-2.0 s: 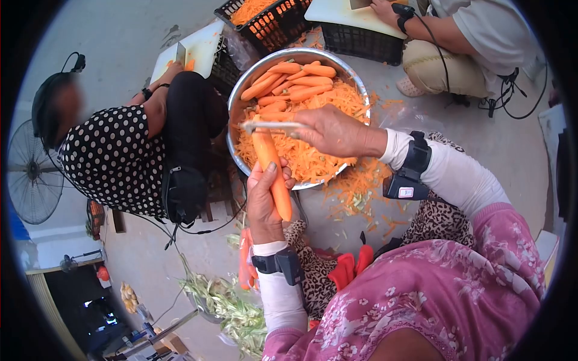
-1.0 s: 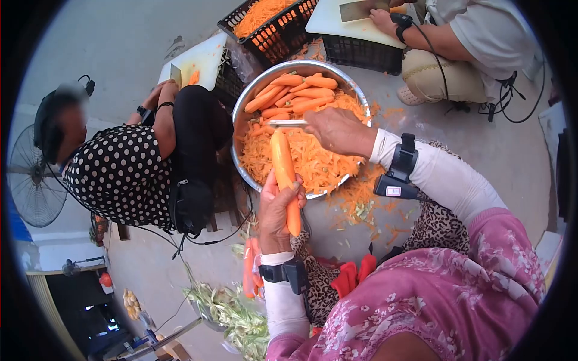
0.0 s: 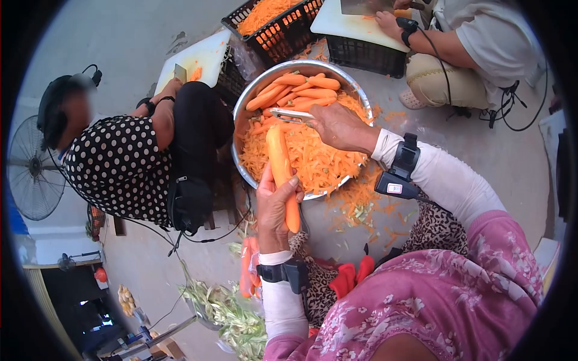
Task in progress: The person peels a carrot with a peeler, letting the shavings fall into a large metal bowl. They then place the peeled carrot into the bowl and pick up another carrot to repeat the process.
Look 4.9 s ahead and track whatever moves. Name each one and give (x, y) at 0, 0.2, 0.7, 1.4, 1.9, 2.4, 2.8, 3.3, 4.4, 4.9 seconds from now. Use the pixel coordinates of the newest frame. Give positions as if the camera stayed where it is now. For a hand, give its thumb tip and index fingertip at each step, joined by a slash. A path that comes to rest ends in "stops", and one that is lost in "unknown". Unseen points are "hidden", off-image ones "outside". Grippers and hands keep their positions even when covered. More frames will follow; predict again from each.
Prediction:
large orange carrot: (284, 177) (279, 183) (280, 174) (276, 182) (280, 179) (276, 181) (284, 178) (278, 184) (273, 179) (271, 178)
white vegetable peeler: (294, 114) (279, 142) (276, 128) (272, 140) (284, 125) (281, 127) (296, 104) (279, 126) (273, 163) (275, 145)
left hand: (296, 177)/(286, 160) (283, 174)/(281, 164) (291, 168)/(281, 153) (287, 177)/(280, 166) (279, 177)/(285, 157) (277, 176)/(283, 167) (283, 182)/(290, 168) (285, 184)/(286, 164) (273, 179)/(278, 160) (267, 177)/(275, 165)
right hand: (313, 124)/(321, 122) (302, 147)/(309, 141) (285, 149)/(289, 137) (295, 146)/(304, 139) (300, 133)/(293, 130) (305, 127)/(314, 122) (314, 113)/(320, 110) (304, 134)/(310, 130) (300, 167)/(305, 158) (302, 149)/(307, 142)

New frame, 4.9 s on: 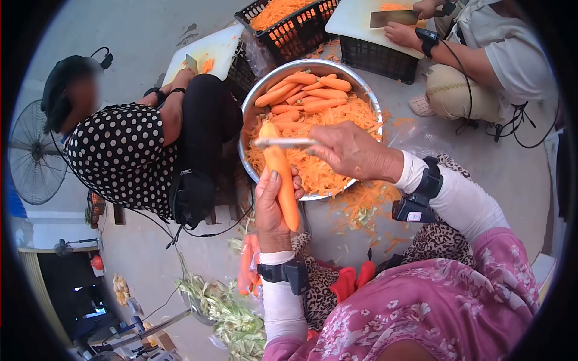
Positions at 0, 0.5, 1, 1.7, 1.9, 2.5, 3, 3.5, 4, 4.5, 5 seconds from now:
large orange carrot: (281, 175) (282, 174) (283, 180) (284, 175) (286, 178) (300, 173) (314, 154) (313, 156) (316, 153) (302, 130) (268, 158)
white vegetable peeler: (287, 142) (299, 109) (283, 166) (290, 113) (282, 152) (300, 105) (309, 84) (307, 82) (318, 73) (338, 64) (306, 94)
left hand: (277, 174)/(285, 162) (293, 180)/(285, 158) (288, 181)/(286, 167) (296, 177)/(291, 161) (296, 179)/(291, 160) (317, 176)/(302, 151) (284, 156)/(267, 151) (300, 150)/(303, 144) (285, 150)/(288, 145) (317, 155)/(311, 143) (265, 166)/(263, 142)
right hand: (314, 148)/(321, 141) (320, 121)/(328, 117) (311, 171)/(315, 163) (316, 121)/(322, 119) (310, 159)/(314, 151) (303, 132)/(306, 129) (314, 121)/(305, 114) (313, 119)/(307, 113) (320, 104)/(315, 104) (328, 93)/(325, 80) (313, 149)/(300, 118)

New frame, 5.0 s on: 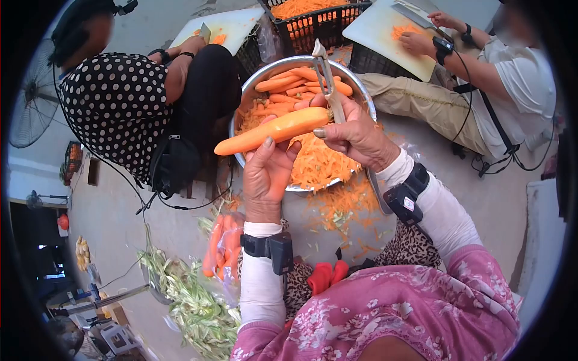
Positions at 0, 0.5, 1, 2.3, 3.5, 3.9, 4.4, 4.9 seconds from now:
large orange carrot: (275, 131) (263, 135) (271, 140) (288, 149) (277, 143) (284, 154) (282, 140) (277, 145)
white vegetable peeler: (327, 79) (300, 110) (289, 157) (303, 94) (296, 117) (305, 95) (309, 96) (313, 117)
left hand: (269, 139)/(270, 117) (241, 134)/(262, 116) (245, 138)/(279, 135) (269, 140)/(294, 150) (252, 134)/(284, 132) (266, 146)/(290, 141) (263, 134)/(288, 133) (262, 140)/(282, 137)
right hand: (323, 130)/(314, 101) (316, 125)/(316, 132) (312, 161)/(311, 158) (319, 104)/(323, 101) (312, 125)/(316, 131) (320, 109)/(324, 105) (319, 108)/(325, 110) (321, 118)/(321, 115)

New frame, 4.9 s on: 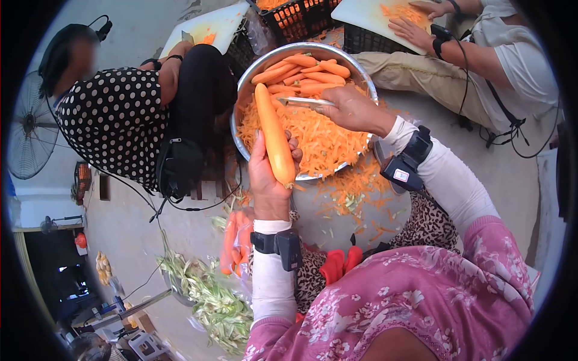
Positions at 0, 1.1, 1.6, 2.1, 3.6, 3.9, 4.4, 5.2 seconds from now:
large orange carrot: (275, 135) (290, 136) (282, 120) (269, 128) (272, 131) (281, 137) (274, 131) (277, 131)
white vegetable peeler: (307, 102) (314, 81) (296, 73) (302, 82) (287, 130) (291, 87) (290, 125) (302, 80)
left hand: (258, 132)/(279, 126) (270, 130)/(293, 130) (296, 128)/(277, 113) (264, 126)/(273, 117) (254, 129)/(276, 126) (263, 130)/(288, 131) (255, 125)/(279, 123) (259, 126)/(285, 118)
right hand: (315, 102)/(315, 99) (328, 87)/(335, 86) (308, 91)/(311, 94) (309, 94)/(316, 98) (307, 133)/(316, 133) (310, 103)/(317, 99) (309, 134)/(314, 133) (316, 92)/(325, 95)

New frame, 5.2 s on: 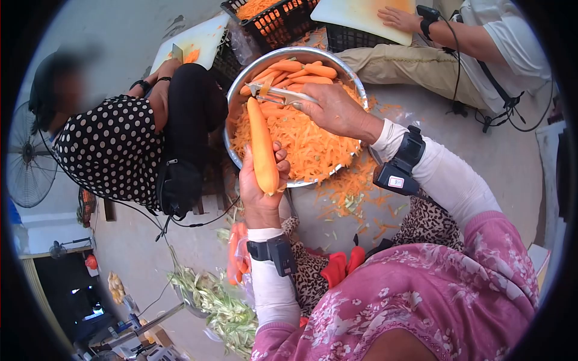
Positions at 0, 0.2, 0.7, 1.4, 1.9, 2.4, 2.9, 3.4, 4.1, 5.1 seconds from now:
large orange carrot: (263, 147) (262, 149) (277, 148) (263, 150) (265, 149) (275, 153) (272, 149) (270, 154) (267, 147) (262, 141)
white vegetable peeler: (282, 94) (275, 145) (288, 91) (272, 155) (283, 92) (284, 94) (293, 84) (275, 104) (276, 137) (272, 120)
left hand: (245, 144)/(269, 133) (241, 146)/(265, 136) (259, 145)/(282, 136) (244, 148)/(267, 138) (247, 149)/(268, 139) (254, 150)/(278, 141) (250, 147)/(274, 138) (251, 148)/(272, 143) (248, 147)/(268, 138) (242, 140)/(265, 131)
right hand: (296, 104)/(307, 105) (297, 147)/(305, 142) (299, 97)/(307, 96) (296, 160)/(303, 153) (301, 104)/(306, 103) (300, 102)/(310, 102) (307, 96)/(313, 98) (296, 122)/(304, 117) (297, 144)/(305, 138) (291, 126)/(301, 121)

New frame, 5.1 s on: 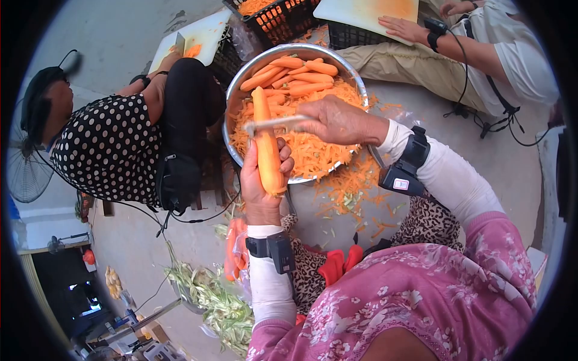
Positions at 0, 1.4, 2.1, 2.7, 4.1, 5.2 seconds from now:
large orange carrot: (267, 143) (263, 144) (270, 149) (278, 149) (269, 155) (268, 156)
white vegetable peeler: (277, 122) (275, 152) (282, 157) (298, 90) (284, 107) (280, 131)
left hand: (247, 141)/(269, 132) (243, 142)/(268, 128) (248, 146)/(272, 140) (266, 149)/(277, 136) (248, 154)/(271, 141) (249, 157)/(267, 145)
right hand: (297, 128)/(307, 123) (299, 155)/(305, 147) (304, 158)/(310, 152) (316, 101)/(325, 102) (305, 119)/(310, 117) (299, 142)/(305, 135)

